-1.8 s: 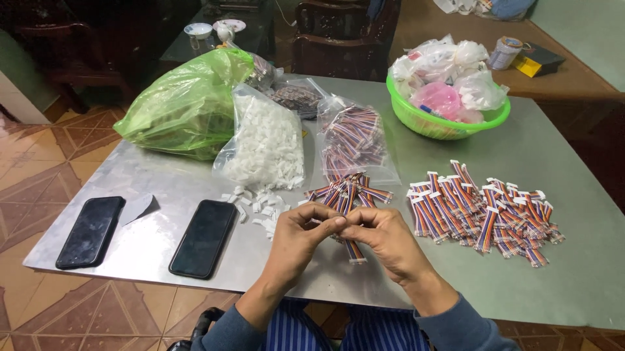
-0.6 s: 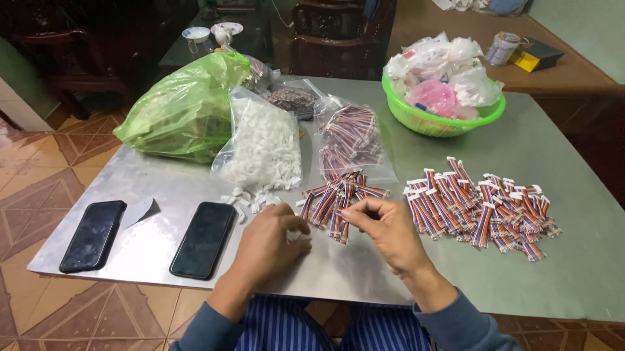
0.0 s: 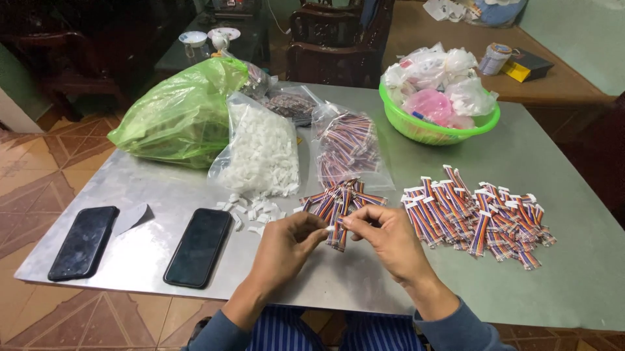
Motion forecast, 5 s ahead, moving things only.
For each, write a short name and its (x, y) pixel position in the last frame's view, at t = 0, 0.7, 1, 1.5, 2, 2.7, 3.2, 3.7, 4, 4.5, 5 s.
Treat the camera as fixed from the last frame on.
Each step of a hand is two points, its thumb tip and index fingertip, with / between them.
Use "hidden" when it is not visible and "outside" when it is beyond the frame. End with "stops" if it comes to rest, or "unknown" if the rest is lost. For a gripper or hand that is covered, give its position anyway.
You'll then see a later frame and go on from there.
left hand: (326, 234)/(327, 228) (335, 225)/(334, 222) (334, 224)/(329, 226) (336, 227)/(338, 218) (331, 222)/(328, 216) (329, 218)/(334, 208) (333, 219)/(337, 211) (334, 229)/(336, 213) stops
right hand: (344, 222)/(343, 223) (348, 218)/(345, 224) (346, 219)/(343, 227) (345, 219)/(345, 222) (342, 221)/(341, 225) (341, 227)/(339, 230) stops

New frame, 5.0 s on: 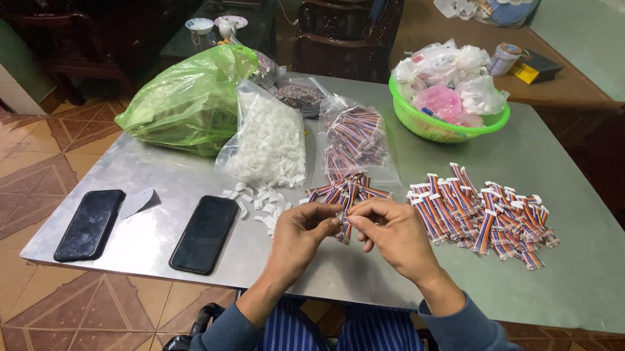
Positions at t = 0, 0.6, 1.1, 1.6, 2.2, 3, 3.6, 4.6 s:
striped ribbon cable: (352, 217) (354, 220) (355, 220) (353, 221) (348, 223) (344, 219) (346, 219) (368, 213)
small white plastic connector: (341, 216) (345, 219) (342, 218) (342, 219) (340, 218) (336, 212) (340, 213) (355, 193)
left hand: (341, 222)/(343, 206) (343, 222)/(346, 208) (343, 220)/(344, 209) (340, 221)/(345, 207) (337, 211)/(340, 217) (330, 208)/(331, 225) (334, 211)/(335, 225) (319, 206)/(331, 199)
right hand: (351, 219)/(347, 225) (353, 222)/(351, 229) (348, 226)/(348, 228) (350, 221)/(348, 223) (343, 220)/(339, 223) (335, 223)/(337, 227) (337, 221)/(336, 230) (357, 206)/(356, 216)

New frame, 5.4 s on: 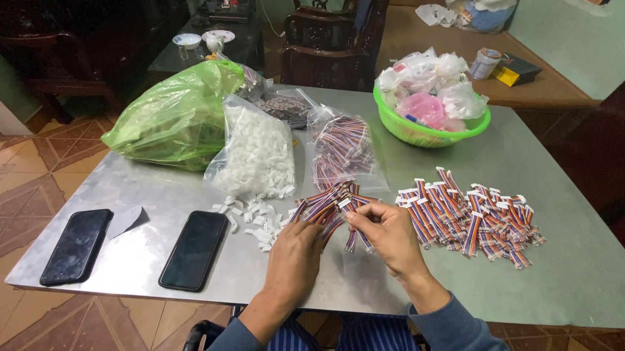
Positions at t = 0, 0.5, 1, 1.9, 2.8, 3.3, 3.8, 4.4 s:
striped ribbon cable: (358, 226) (400, 208) (402, 220) stops
small white plastic connector: (345, 203) (388, 194) (385, 208) stops
striped ribbon cable: hidden hidden (327, 213) (344, 249) (305, 240) (319, 239) (333, 228) (332, 231)
left hand: (322, 237)/(323, 231) (316, 228)/(312, 232) (330, 232)/(316, 210) (333, 230)/(332, 213) (303, 234)/(303, 237) (314, 234)/(313, 235) (278, 277)/(275, 259) (313, 237)/(305, 225)
right hand: (346, 213)/(349, 228) (391, 202)/(395, 207) (328, 233)/(324, 222) (332, 229)/(336, 238) (305, 245)/(305, 246) (317, 237)/(316, 245) (330, 227)/(330, 231) (329, 232)/(329, 233)

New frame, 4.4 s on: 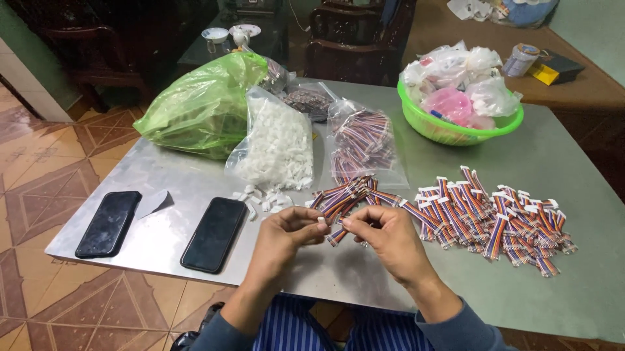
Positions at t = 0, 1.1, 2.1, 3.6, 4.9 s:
small white plastic connector: (321, 221) (330, 221) (331, 223) (337, 226) (339, 227)
left hand: (328, 228)/(320, 217) (326, 224)/(329, 219) (327, 222)/(331, 214) (335, 232)/(337, 219) (337, 231)/(337, 218)
right hand: (343, 224)/(343, 225) (346, 217)/(342, 226) (340, 225)/(340, 235) (344, 230)/(344, 239) (346, 237)/(349, 241)

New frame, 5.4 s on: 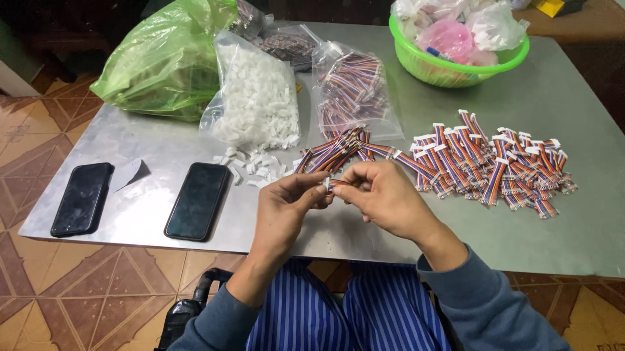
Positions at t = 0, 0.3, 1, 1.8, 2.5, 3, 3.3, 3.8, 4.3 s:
striped ribbon cable: (340, 184) (339, 186) (336, 183) (331, 186) (331, 187) (331, 185) (330, 187) (353, 174) hidden
small white plastic connector: (327, 183) (328, 184) (324, 179) (323, 182) (322, 182) (323, 179) (322, 181) (338, 165) hidden
left hand: (327, 188)/(326, 174) (326, 188)/(326, 175) (317, 179)/(322, 172) (322, 179)/(329, 186) (315, 178)/(324, 192) (318, 176)/(327, 187) (318, 176)/(325, 192) (317, 179)/(328, 177) (316, 210)/(331, 196)
right hand: (336, 192)/(340, 197) (336, 192)/(337, 196) (333, 186)/(333, 190) (329, 186)/(324, 191) (323, 194)/(324, 194) (323, 189)/(321, 194) (322, 192)/(319, 195) (339, 172)/(341, 177) (406, 149)/(417, 147)

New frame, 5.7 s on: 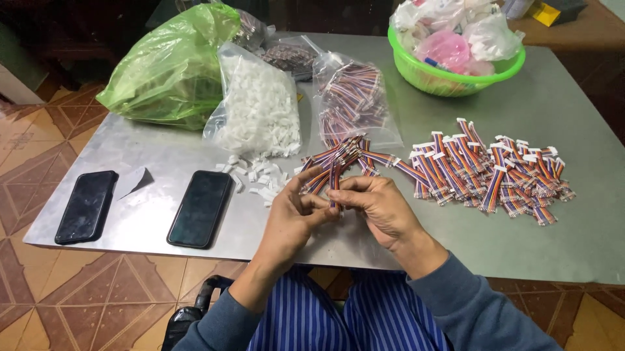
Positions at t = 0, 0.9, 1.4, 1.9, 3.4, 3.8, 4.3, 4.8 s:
striped ribbon cable: (334, 182) (342, 194) (345, 228) (326, 193) (334, 187) (335, 187) stops
left hand: (338, 210)/(320, 169) (345, 218)/(328, 174) (335, 198)/(328, 195) (324, 186)/(323, 196) (319, 183)/(324, 176) (319, 184)/(324, 177) (319, 184)/(324, 178) (325, 188)/(327, 180)
right hand: (327, 196)/(331, 194) (332, 183)/(338, 187) (323, 218)/(326, 217) (322, 193)/(322, 199) (334, 193)/(332, 199) (334, 193)/(333, 198) (335, 192)/(332, 196) (337, 194)/(338, 202)

